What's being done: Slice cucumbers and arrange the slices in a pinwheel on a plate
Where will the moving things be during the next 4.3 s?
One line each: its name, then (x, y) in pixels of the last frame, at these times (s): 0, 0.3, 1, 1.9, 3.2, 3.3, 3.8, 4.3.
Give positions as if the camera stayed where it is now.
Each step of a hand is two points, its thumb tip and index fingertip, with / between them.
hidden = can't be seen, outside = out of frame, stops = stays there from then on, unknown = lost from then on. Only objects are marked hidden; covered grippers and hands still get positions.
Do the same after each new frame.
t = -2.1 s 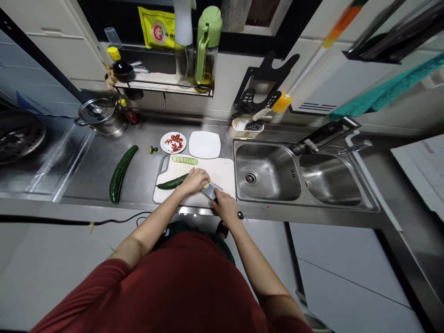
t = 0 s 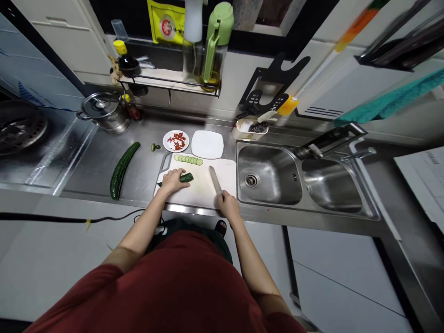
kitchen knife: (216, 183) (215, 181) (216, 181) (215, 182) (212, 182) (209, 184) (200, 188) (198, 187)
partly cut cucumber: (177, 180) (176, 180) (153, 172) (150, 175) stops
cucumber slice: (176, 157) (176, 157) (176, 157) (176, 157) (190, 175) stops
left hand: (189, 184)/(185, 173) (184, 184)/(183, 174) (162, 169)/(154, 164) (178, 169)/(175, 161) (189, 173)/(190, 171) (187, 174)/(188, 173) (185, 172)/(186, 170) (186, 172)/(185, 170)
right hand: (221, 195)/(221, 197) (220, 193)/(220, 195) (220, 193)/(221, 195) (219, 193)/(219, 194) (217, 193)/(218, 194) (215, 194)/(216, 195) (208, 197)/(209, 198) (206, 197)/(207, 197)

